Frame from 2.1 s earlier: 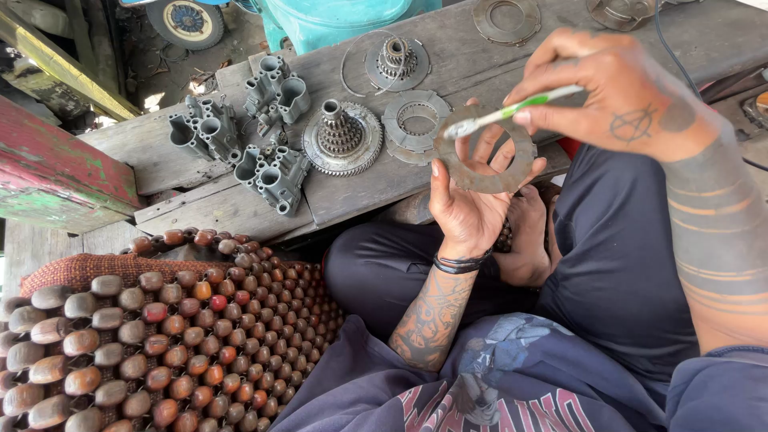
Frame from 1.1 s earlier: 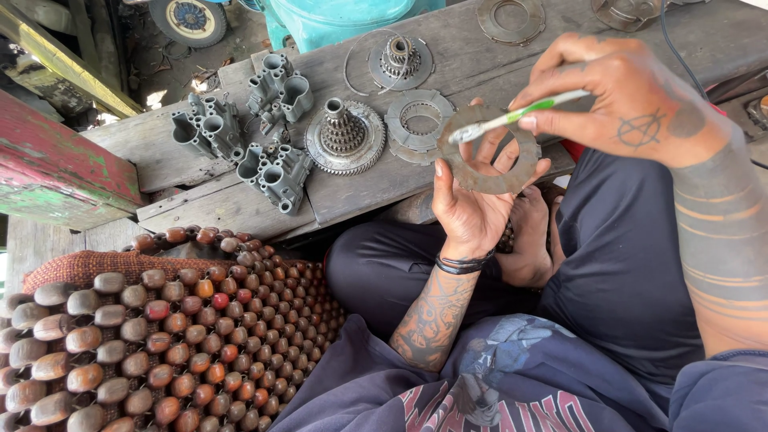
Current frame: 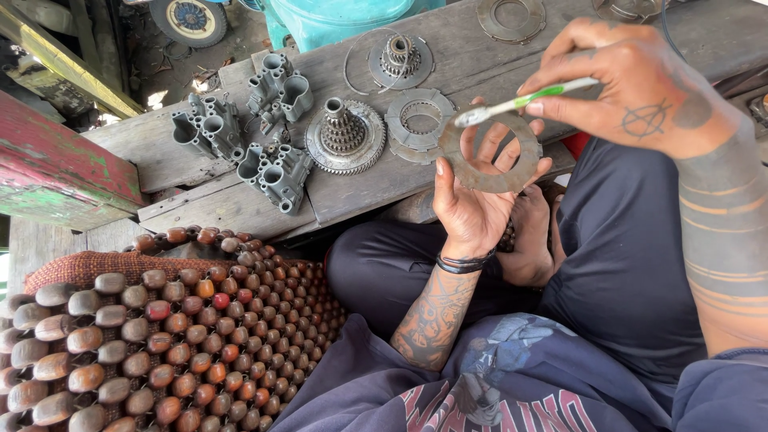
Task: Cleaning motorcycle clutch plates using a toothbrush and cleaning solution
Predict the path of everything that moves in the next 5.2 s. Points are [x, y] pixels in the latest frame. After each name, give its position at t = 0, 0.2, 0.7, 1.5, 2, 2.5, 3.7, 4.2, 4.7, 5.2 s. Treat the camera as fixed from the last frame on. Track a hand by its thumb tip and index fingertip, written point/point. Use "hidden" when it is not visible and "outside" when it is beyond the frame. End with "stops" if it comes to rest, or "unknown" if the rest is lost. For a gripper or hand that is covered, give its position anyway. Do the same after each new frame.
white and green toothbrush: [526, 100] [520, 111] [532, 92] [528, 100] [529, 100] [522, 116] [532, 95] [526, 106] [517, 124] [517, 124]
left hand: [441, 160]/[477, 103] [442, 161]/[478, 102] [440, 161]/[478, 123] [439, 161]/[480, 102] [440, 161]/[479, 103] [442, 160]/[480, 103] [440, 162]/[478, 124] [441, 161]/[477, 104] [441, 159]/[479, 108] [442, 159]/[479, 116]
right hand: [532, 106]/[521, 95] [526, 119]/[514, 105] [539, 98]/[528, 87] [533, 106]/[523, 98] [533, 106]/[526, 97] [527, 125]/[515, 112] [533, 102]/[526, 92] [531, 115]/[520, 104] [527, 129]/[510, 116] [526, 132]/[511, 118]

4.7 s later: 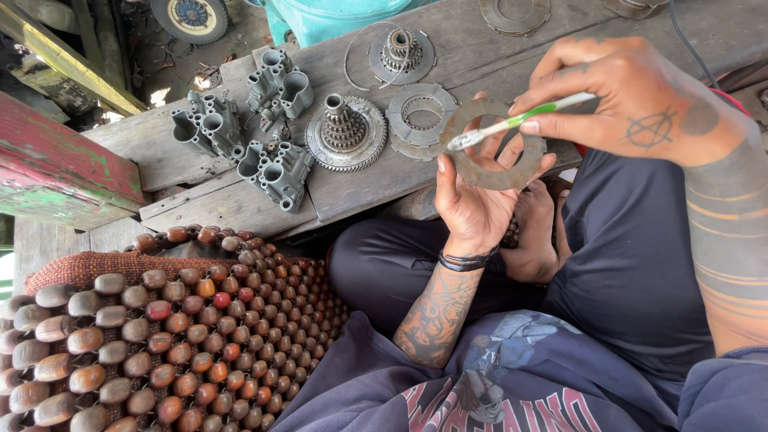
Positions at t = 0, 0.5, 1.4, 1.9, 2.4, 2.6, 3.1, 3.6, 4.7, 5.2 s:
white and green toothbrush: [520, 119] [520, 119] [522, 119] [523, 118] [528, 106] [536, 93] [531, 105] [524, 115] [536, 89] [541, 84]
left hand: [443, 155]/[482, 103] [444, 155]/[481, 111] [446, 155]/[483, 107] [446, 157]/[483, 100] [445, 159]/[481, 101] [444, 158]/[481, 100] [445, 160]/[481, 100] [445, 158]/[482, 99] [445, 159]/[482, 123] [446, 159]/[484, 122]
right hand: [531, 124]/[513, 111] [529, 127]/[514, 113] [530, 126]/[515, 112] [530, 127]/[514, 109] [535, 113]/[522, 100] [539, 102]/[532, 93] [537, 113]/[523, 101] [530, 124]/[515, 106] [538, 96]/[535, 83] [543, 92]/[540, 77]

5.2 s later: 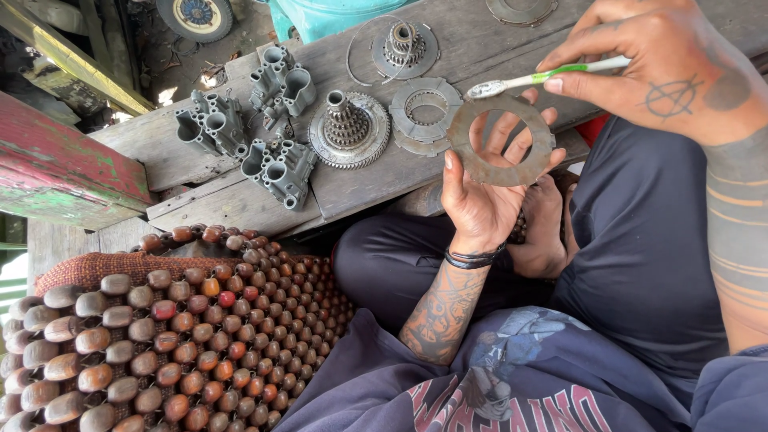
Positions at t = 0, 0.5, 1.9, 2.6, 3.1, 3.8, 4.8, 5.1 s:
brownish metal clutch plate ring: [502, 140] [503, 142] [544, 153] [420, 186] [564, 89] [525, 111] [534, 114] [530, 115]
white and green toothbrush: [546, 76] [547, 90] [611, 31] outside outside [541, 67] [553, 67] [549, 55]
left hand: [449, 154]/[488, 115] [452, 156]/[490, 93] [504, 84]/[582, 102] [386, 136]/[450, 161] [514, 72]/[566, 25] [503, 133]/[482, 64] [503, 137]/[504, 64] [496, 139]/[502, 61]
right hand: [548, 84]/[545, 69] [551, 95]/[544, 97] [628, 36]/[622, 8] outside unknown

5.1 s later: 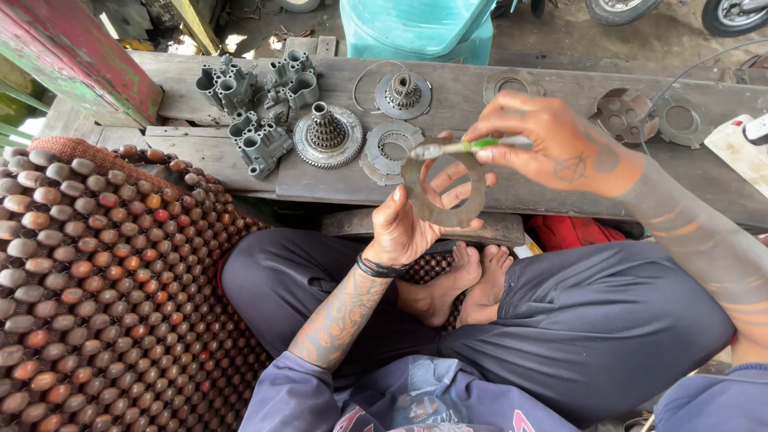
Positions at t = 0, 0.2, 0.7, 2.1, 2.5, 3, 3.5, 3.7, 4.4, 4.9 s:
brownish metal clutch plate ring: [444, 182] [442, 182] [452, 190] [453, 189] [451, 188] [452, 191] [454, 192] stops
white and green toothbrush: [469, 146] [476, 134] [474, 160] [473, 162] [483, 143] [476, 159] [477, 157] [479, 155] [494, 135] [486, 149]
left hand: [404, 187]/[448, 136] [400, 186]/[447, 141] [409, 194]/[458, 144] [405, 187]/[449, 169] [406, 189]/[458, 162] [406, 189]/[461, 157] [410, 189]/[467, 155] [409, 191]/[461, 163] [414, 195]/[463, 165] [417, 195]/[469, 149]
right hand: [482, 150]/[468, 138] [485, 146]/[472, 134] [487, 163]/[472, 151] [486, 165]/[471, 154] [491, 152]/[477, 143] [492, 161]/[474, 151] [494, 161]/[474, 149] [495, 158]/[478, 146] [500, 145]/[486, 134] [497, 155]/[481, 143]

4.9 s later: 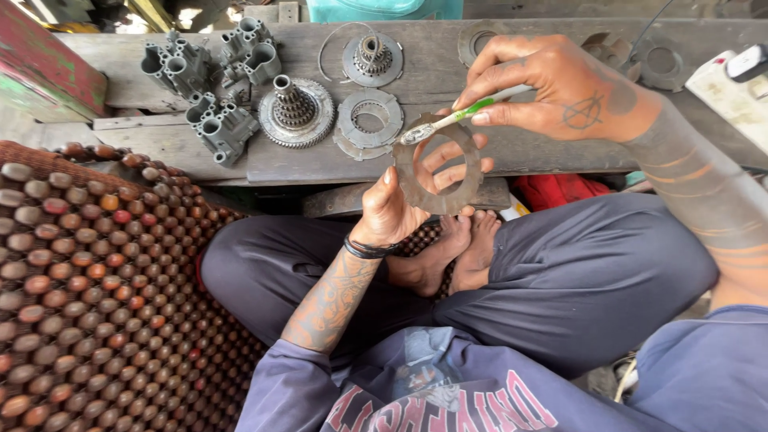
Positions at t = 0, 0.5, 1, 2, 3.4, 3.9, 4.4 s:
white and green toothbrush: [463, 114] [451, 132] [466, 113] [460, 133] [464, 130] [459, 128] [470, 107]
left hand: [393, 171]/[446, 115] [393, 168]/[459, 119] [406, 175]/[463, 127] [402, 175]/[453, 118] stops
right hand: [475, 119]/[457, 107] [467, 128]/[448, 123] [478, 117]/[459, 111] [472, 133]/[454, 126] [477, 130]/[458, 119] [474, 129]/[455, 119] [483, 113]/[462, 106]

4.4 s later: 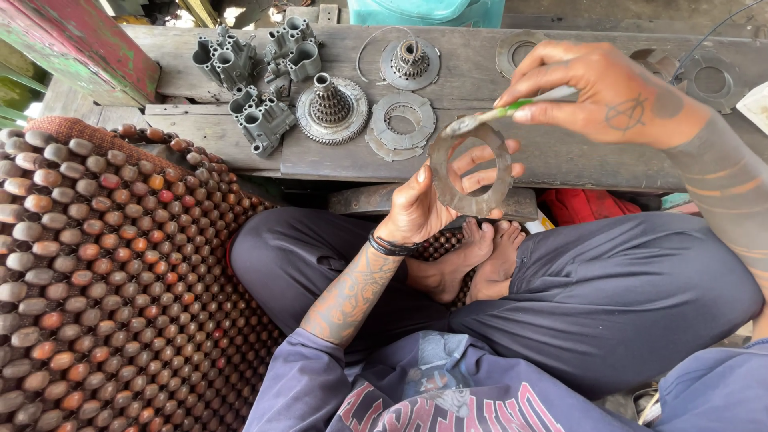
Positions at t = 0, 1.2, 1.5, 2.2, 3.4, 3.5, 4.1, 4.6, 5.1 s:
white and green toothbrush: [506, 110] [516, 105] [506, 123] [499, 137] [497, 126] [512, 103] [497, 129] [508, 111] [511, 118]
right hand: [519, 117]/[498, 109] [526, 117]/[508, 105] [521, 128]/[500, 118] [516, 136]/[492, 127] [516, 126]/[494, 119] [521, 114]/[502, 106] [512, 133]/[489, 124] [521, 121]/[499, 110] [524, 124]/[504, 114]

